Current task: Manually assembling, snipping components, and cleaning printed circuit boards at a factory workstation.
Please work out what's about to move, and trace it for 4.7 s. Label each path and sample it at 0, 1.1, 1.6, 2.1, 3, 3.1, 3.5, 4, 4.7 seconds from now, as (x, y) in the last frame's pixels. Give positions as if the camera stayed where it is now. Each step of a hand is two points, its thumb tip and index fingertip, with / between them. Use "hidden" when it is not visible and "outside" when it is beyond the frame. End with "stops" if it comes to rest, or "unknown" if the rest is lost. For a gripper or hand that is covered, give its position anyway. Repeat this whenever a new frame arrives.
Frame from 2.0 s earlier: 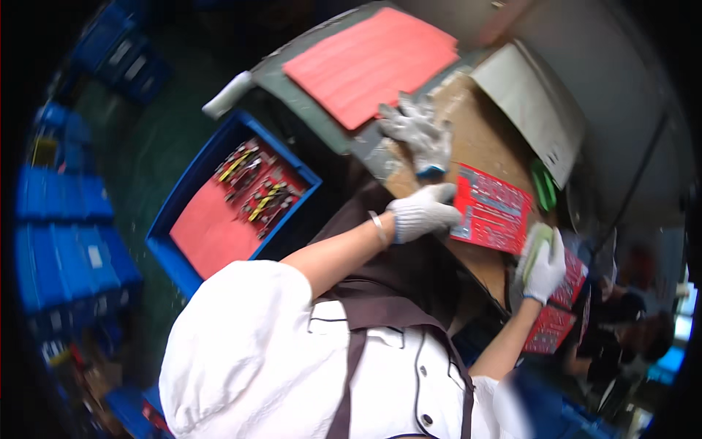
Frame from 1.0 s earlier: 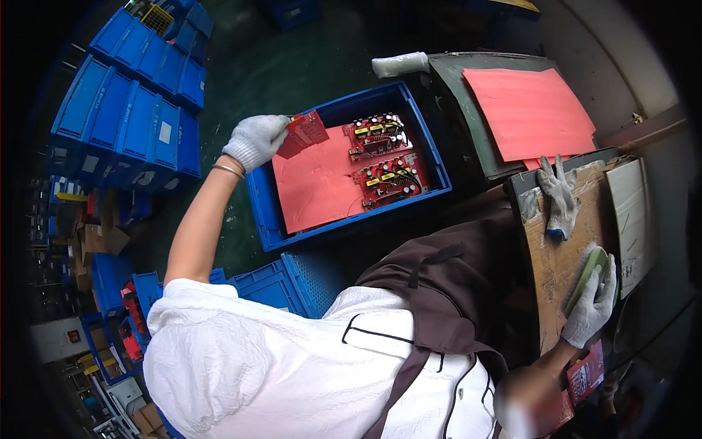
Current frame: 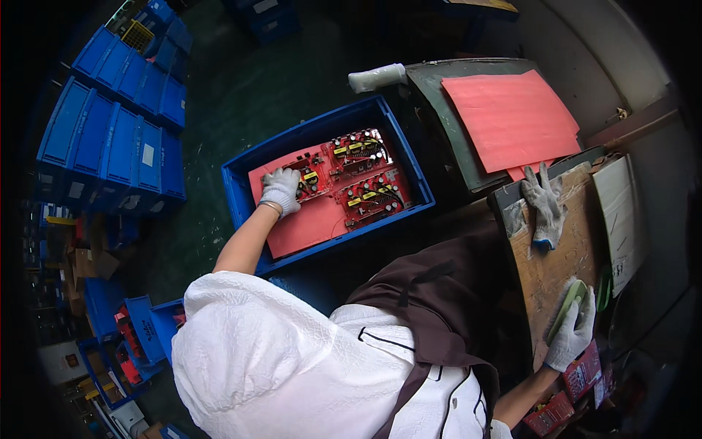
red circuit board: (301, 179) hidden hidden hidden (310, 191) stops
red circuit board: (550, 414) (550, 414) (526, 407) (582, 336) (554, 283) stops
pale green scrub brush: (566, 308) (545, 419) outside (581, 419) (573, 296) (568, 285) (591, 297) (578, 258) (578, 280)
left hand: (291, 204)/(291, 180) (555, 371)/(566, 366) (532, 432)/(542, 427) (620, 321)/(614, 319) (550, 278)/(546, 265) (550, 278)/(547, 265) (547, 295)/(553, 274) (546, 286)/(552, 270) (545, 282)/(548, 269)
right hand: (574, 307)/(587, 291) (540, 420)/(555, 423) outside (584, 428)/(593, 421) (575, 298)/(585, 284) (583, 296)/(591, 284) (596, 289)/(600, 278) (581, 259)/(588, 244) (581, 276)/(588, 260)

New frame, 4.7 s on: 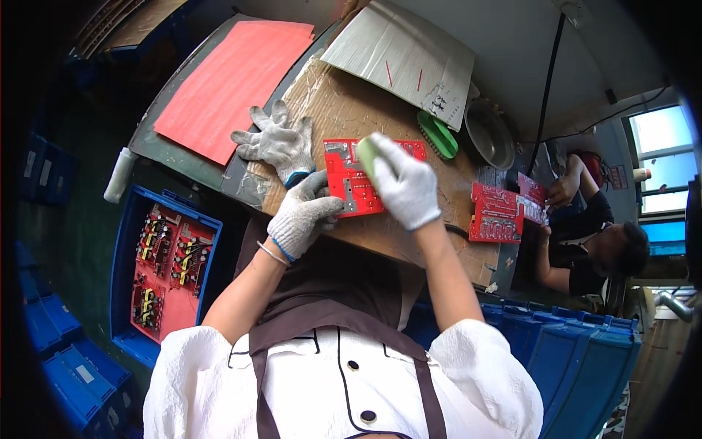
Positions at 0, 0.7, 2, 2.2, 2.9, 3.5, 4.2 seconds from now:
red circuit board: (373, 176) (373, 174) (388, 181) stops
pale green scrub brush: (375, 165) (357, 164) (353, 212) (390, 205) (436, 198) (450, 205) (457, 212)
left hand: (338, 201)/(339, 182) (341, 203)/(340, 180) (316, 181)/(324, 186) (331, 191)/(331, 192) (331, 191)/(333, 192) (334, 193)/(333, 198) (337, 197)/(336, 201)
right hand: (374, 159)/(370, 136) (359, 161)/(356, 137) (363, 219)/(365, 193) (394, 212)/(400, 190) (449, 196)/(455, 181) (441, 215)/(447, 193) (453, 220)/(463, 196)

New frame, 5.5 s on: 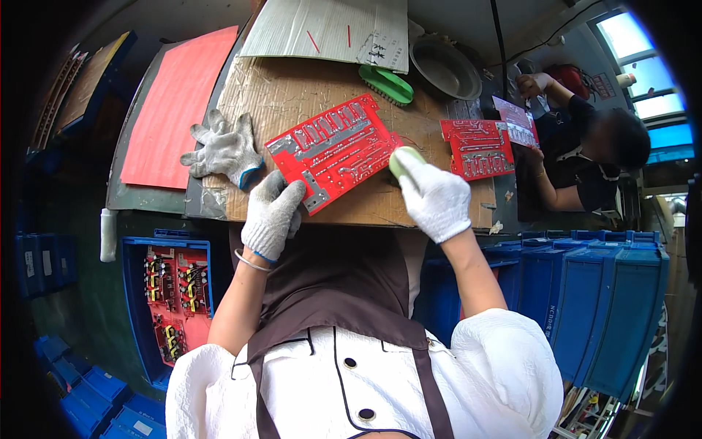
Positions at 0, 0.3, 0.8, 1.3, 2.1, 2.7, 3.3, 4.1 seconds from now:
pale green scrub brush: (408, 168) (426, 154) (423, 140) (335, 131) (294, 157) stops
left hand: (298, 183)/(301, 183) (298, 181)/(301, 181) (298, 183)/(301, 183) (298, 179)/(301, 180) (286, 186)/(289, 187) stops
right hand: (404, 176)/(400, 152) (422, 164)/(418, 140) (418, 151)/(411, 131) (341, 126)/(343, 96) (427, 215)/(431, 186) (424, 209)/(428, 181) (423, 202)/(429, 174) (426, 198)/(436, 172)

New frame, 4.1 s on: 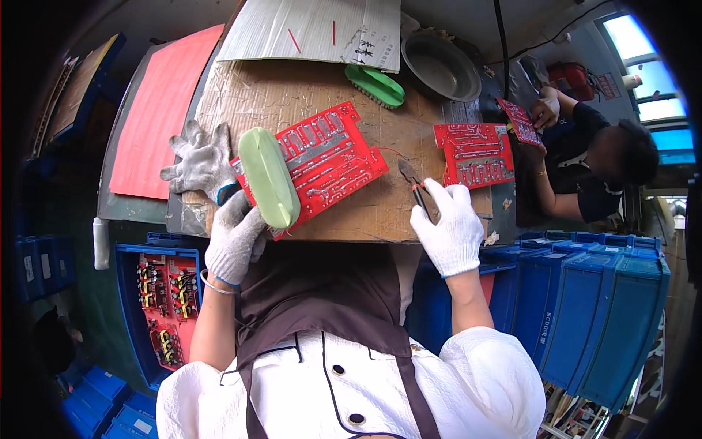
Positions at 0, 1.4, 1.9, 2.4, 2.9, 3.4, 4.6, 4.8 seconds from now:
black-handled cutting pliers: (417, 187) (406, 196) (405, 195) (409, 195) (416, 185) (382, 165) (390, 235) (384, 258)
left hand: (264, 204)/(266, 202) (263, 203)/(268, 200) (263, 202)/(268, 198) (263, 203)/(267, 198) (263, 202)/(267, 200) (266, 201)/(270, 201) (320, 278)/(323, 267) (343, 235)/(346, 208)
right hand: (415, 213)/(427, 184) (409, 224)/(418, 192) (409, 224)/(416, 193) (415, 220)/(419, 189) (419, 215)/(424, 184) (389, 192)/(396, 158) (421, 245)/(377, 235) (418, 268)/(376, 254)

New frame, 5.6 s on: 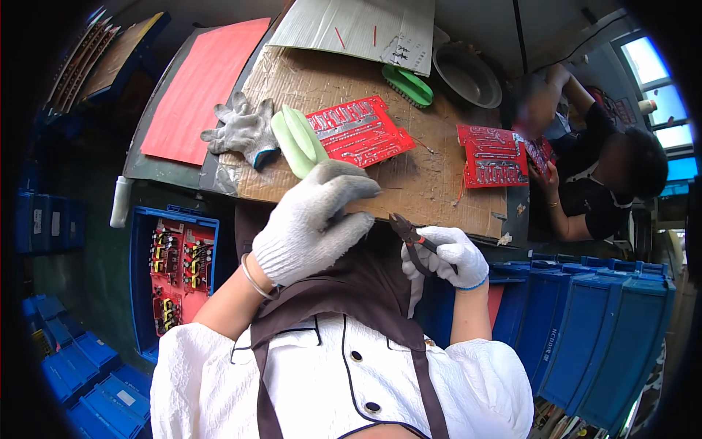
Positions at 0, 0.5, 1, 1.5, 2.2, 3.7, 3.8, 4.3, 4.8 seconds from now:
pale green scrub brush: (298, 143) (298, 143) (298, 143) (298, 143) (291, 128) (421, 138) (337, 160) (376, 105) (319, 147)
black-handled cutting pliers: (415, 241) (406, 226) (403, 248) (408, 260) (423, 182) stops
left hand: (360, 222)/(361, 202) (357, 222)/(355, 212) (348, 212)/(346, 210) (346, 217)/(347, 208) (266, 144)/(286, 140) (299, 161)/(312, 150) (285, 161)/(310, 151) (302, 158)/(319, 154) (298, 155)/(316, 149)
right hand: (440, 256)/(406, 238) (420, 257)/(416, 216) (416, 274)/(394, 240) (424, 273)/(403, 244) (283, 146)/(277, 124) (407, 133)/(407, 115) (356, 153)/(352, 130) (362, 101)/(359, 88) (330, 137)/(323, 114)

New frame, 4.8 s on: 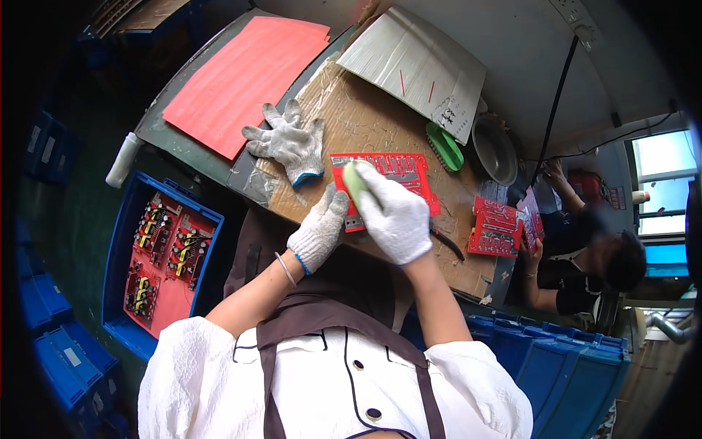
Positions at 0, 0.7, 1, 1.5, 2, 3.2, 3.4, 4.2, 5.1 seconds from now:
red circuit board: (382, 190) (384, 192) (381, 188) (322, 209) (130, 333) (169, 320) stops
pale green scrub brush: (361, 188) (411, 208) (444, 197) (459, 155) (385, 149) (350, 149) (369, 152) (373, 146) (413, 148)
left hand: (340, 188)/(351, 185) (338, 186)/(356, 186) (352, 195)/(356, 184) (264, 240)/(278, 210) (121, 332)/(118, 327) (188, 325)/(160, 309) (190, 325)/(171, 316) (179, 336)/(173, 326) (182, 332)/(170, 324)
right hand: (376, 183)/(375, 158) (413, 203)/(416, 181) (446, 187)/(449, 171) (465, 149)/(468, 126) (397, 142)/(398, 117) (361, 144)/(356, 117) (370, 149)/(367, 121) (383, 140)/(381, 117) (415, 163)/(425, 141)

